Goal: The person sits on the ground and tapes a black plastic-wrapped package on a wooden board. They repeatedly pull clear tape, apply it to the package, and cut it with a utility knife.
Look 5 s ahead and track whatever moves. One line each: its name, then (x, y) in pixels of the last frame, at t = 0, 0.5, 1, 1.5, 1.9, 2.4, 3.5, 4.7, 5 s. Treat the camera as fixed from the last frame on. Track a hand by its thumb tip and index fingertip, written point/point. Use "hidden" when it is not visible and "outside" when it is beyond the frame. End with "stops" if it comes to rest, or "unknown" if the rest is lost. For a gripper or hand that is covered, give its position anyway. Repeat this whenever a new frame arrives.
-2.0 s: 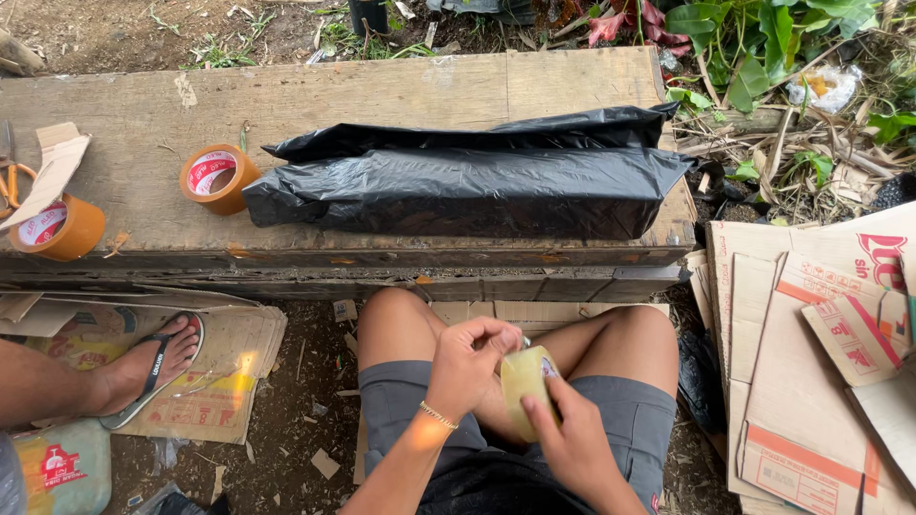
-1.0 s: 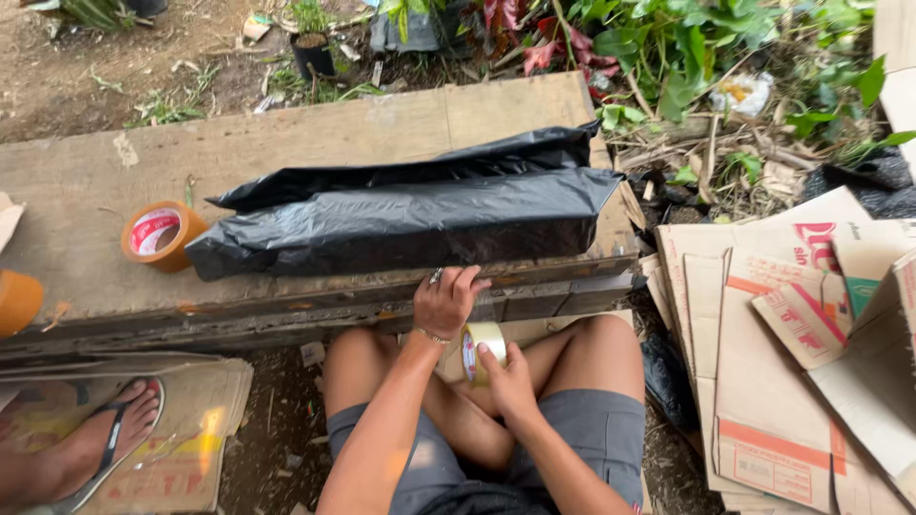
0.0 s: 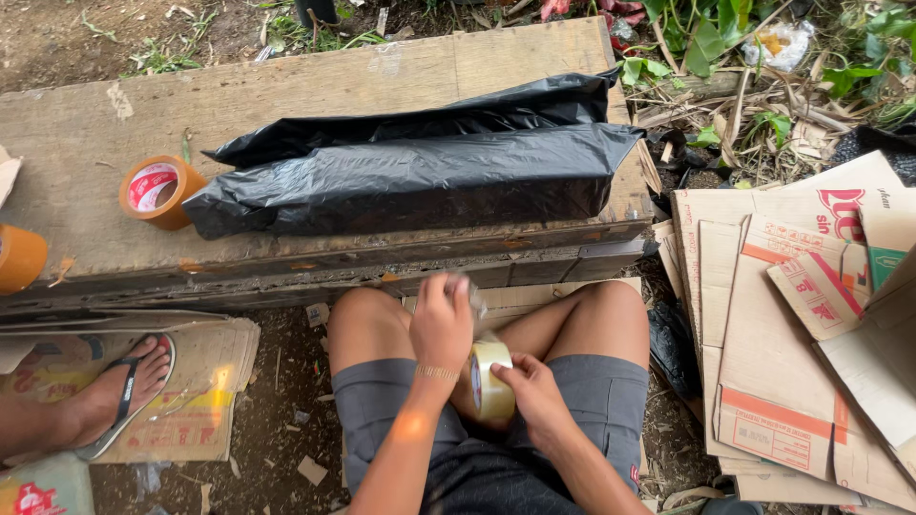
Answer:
clear tape roll: (491, 379) (571, 401) (632, 302) (628, 305) (625, 280) (629, 292) (614, 323) (617, 287) (616, 281)
utility knife blade: hidden hidden hidden hidden hidden hidden hidden (697, 140) (665, 226)
left hand: (461, 285)/(454, 284) (562, 286)/(552, 289) (653, 189)/(653, 186) (674, 198)/(687, 165) (632, 262)/(614, 242) (631, 267)/(632, 255) (619, 293)/(631, 283) (630, 250)/(634, 250) (632, 260)/(638, 249)
right hand: (495, 364)/(493, 357) (580, 400)/(587, 379) (647, 287)/(645, 282) (644, 287)/(640, 280) (644, 284)/(636, 288) (609, 244)/(613, 242) (653, 250)/(628, 270) (676, 154)/(719, 158) (686, 229)/(685, 232)

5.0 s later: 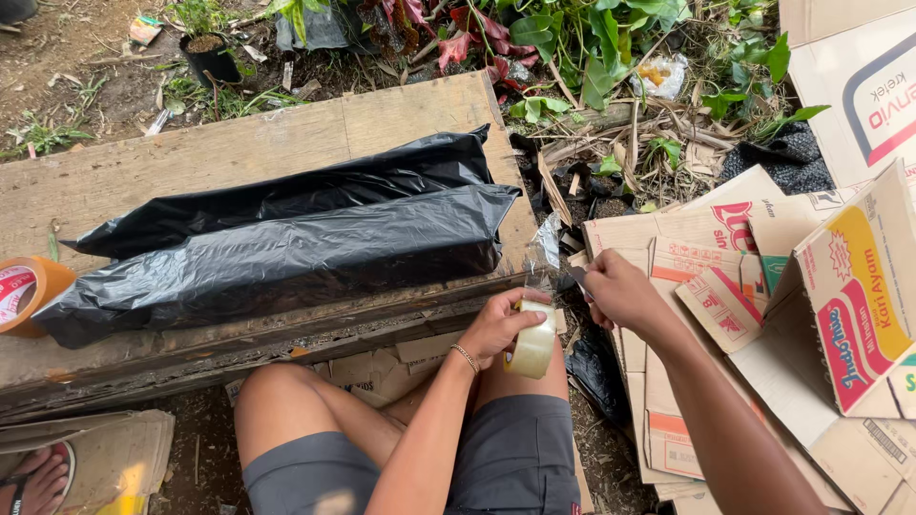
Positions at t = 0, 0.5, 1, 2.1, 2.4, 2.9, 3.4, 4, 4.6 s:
clear tape roll: (531, 339) (537, 342) (501, 355) (382, 436) (359, 455) (378, 418) (356, 259) (364, 247) (362, 248)
utility knife blade: (572, 278) (542, 276) (611, 262) (532, 261) stops
left hand: (543, 317)/(549, 303) (545, 309)/(553, 301) (531, 329)/(538, 332) (369, 438)/(372, 392) (326, 432)/(331, 409) (306, 294)/(310, 291) (350, 128)/(355, 133) (371, 165)/(373, 172) (354, 156)/(357, 124)
right hand: (591, 280)/(592, 281) (574, 285)/(562, 282) (630, 260)/(619, 261) (382, 507)/(400, 418) (374, 503)/(392, 445) (355, 442)/(377, 397) (335, 305)/(401, 245) (344, 279)/(412, 229) (343, 280)/(413, 232)

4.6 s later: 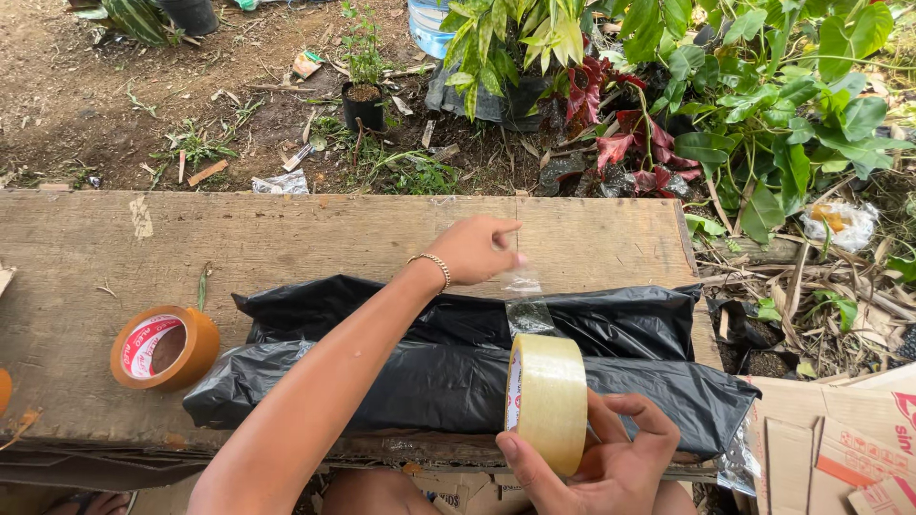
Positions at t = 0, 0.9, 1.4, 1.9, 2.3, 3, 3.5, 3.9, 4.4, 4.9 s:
clear tape roll: (545, 403) (547, 411) (552, 437) (536, 479) (540, 486) outside (531, 513) outside outside outside
black plastic-wrapped package: (469, 363) (471, 369) (470, 361) (459, 403) (450, 388) (465, 375) (471, 369) stops
left hand: (519, 262)/(523, 223) (512, 329)/(543, 306) (511, 330)/(549, 310) (422, 432)/(445, 406) (489, 485)/(522, 436) (521, 453)/(540, 384) (504, 417)/(528, 386) (468, 440)/(491, 380) (391, 430)/(368, 351) (478, 448)/(507, 480)
right hand: (517, 437)/(614, 404) (516, 452)/(616, 408) (519, 484)/(634, 415) outside/(622, 424) outside/(632, 427) outside/(612, 492) outside/(614, 493) outside/(619, 496) outside/(615, 497) outside/(595, 489)

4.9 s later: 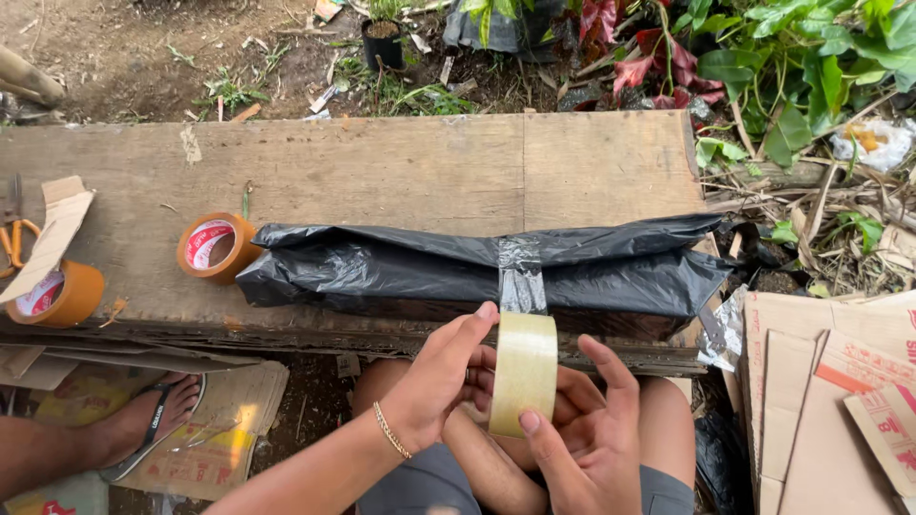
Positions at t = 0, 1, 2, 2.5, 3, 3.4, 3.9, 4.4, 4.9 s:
clear tape roll: (524, 373) (524, 353) (516, 373) (524, 393) (526, 381) (515, 380) (511, 397) stops
left hand: (483, 308)/(510, 339) (537, 296)/(543, 308) (522, 302)/(533, 322) (529, 336)/(534, 331) (523, 317)/(540, 321) (509, 306)/(538, 316) (509, 330)/(528, 335) (521, 356)/(532, 341) (524, 362)/(531, 343)
right hand: (530, 415)/(586, 341) (544, 402)/(591, 343) (557, 323)/(560, 263) (573, 323)/(591, 271) (540, 315)/(564, 292) (544, 353)/(529, 327) (540, 324)/(535, 294) (551, 317)/(551, 283) (551, 315)/(563, 284)

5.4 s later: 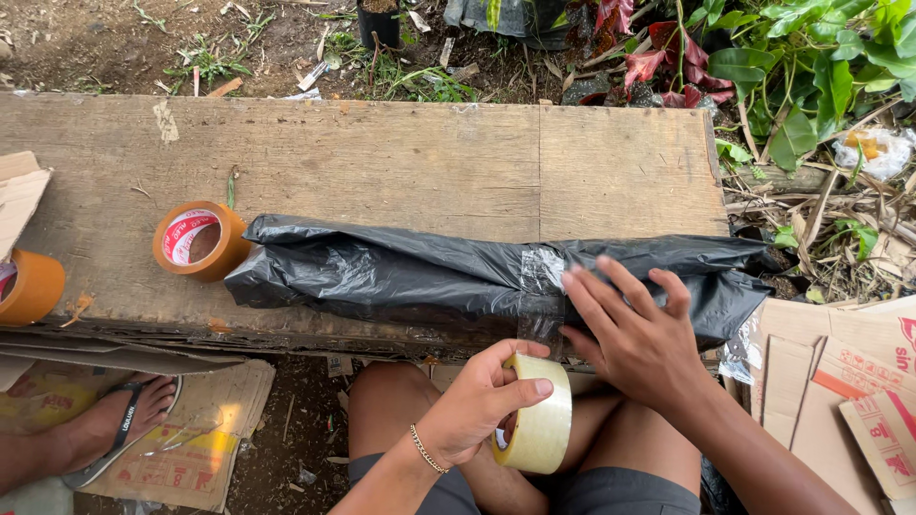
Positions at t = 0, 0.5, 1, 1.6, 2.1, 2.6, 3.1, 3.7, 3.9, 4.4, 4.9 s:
clear tape roll: (532, 415) (532, 411) (544, 403) (532, 414) (530, 421) (524, 424) (525, 428) (511, 420) (488, 423) outside outside
black plastic-wrapped package: (498, 282) (491, 278) (497, 285) (497, 285) (497, 285) (497, 285) (497, 285) (493, 295) (500, 299) (504, 317) (486, 292)
utility knife blade: hidden hidden (758, 310) (831, 266) (553, 348) (770, 344) (761, 344) (753, 344) stops
left hand: (547, 384)/(549, 356) (542, 379)/(547, 352) (547, 375)/(552, 347) (541, 394)/(544, 355) (542, 396)/(545, 358) (538, 403)/(542, 359) (539, 410)/(542, 366) (529, 413)/(534, 372) (506, 409)/(532, 384) outside/(476, 498) outside/(462, 486)
right hand: (574, 330)/(577, 285) (558, 319)/(538, 265) (746, 316)/(785, 292) (831, 289)/(832, 279) (595, 390)/(575, 351) (778, 371)/(786, 364) (784, 350)/(820, 325) (517, 348)/(540, 253) (518, 352)/(541, 256) (540, 380)/(532, 259) (603, 341)/(551, 221)

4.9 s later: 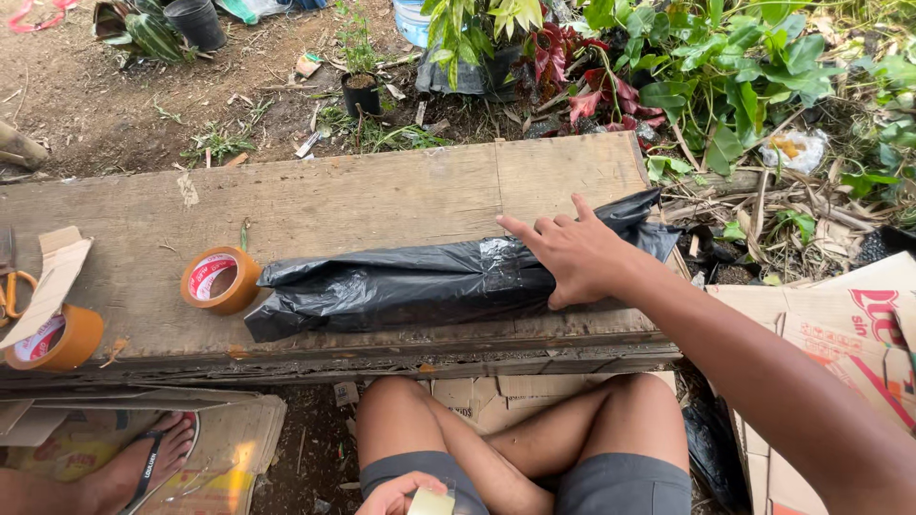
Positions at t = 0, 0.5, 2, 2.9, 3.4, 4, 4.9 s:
clear tape roll: (429, 504) (495, 450) (473, 172) (463, 189) (463, 197) (472, 193) (486, 189)
left hand: (446, 509)/(462, 474) (502, 451)/(483, 400) (503, 219)/(509, 159) (498, 223)/(492, 167) (497, 225)/(486, 171) (492, 213)/(475, 166) (512, 209)/(469, 165)
right hand: (559, 307)/(504, 215) (531, 407)/(538, 366) (559, 294)/(574, 248) (571, 239)/(564, 227) (660, 225)/(649, 213) (673, 230)/(669, 215) (655, 237)/(660, 227)

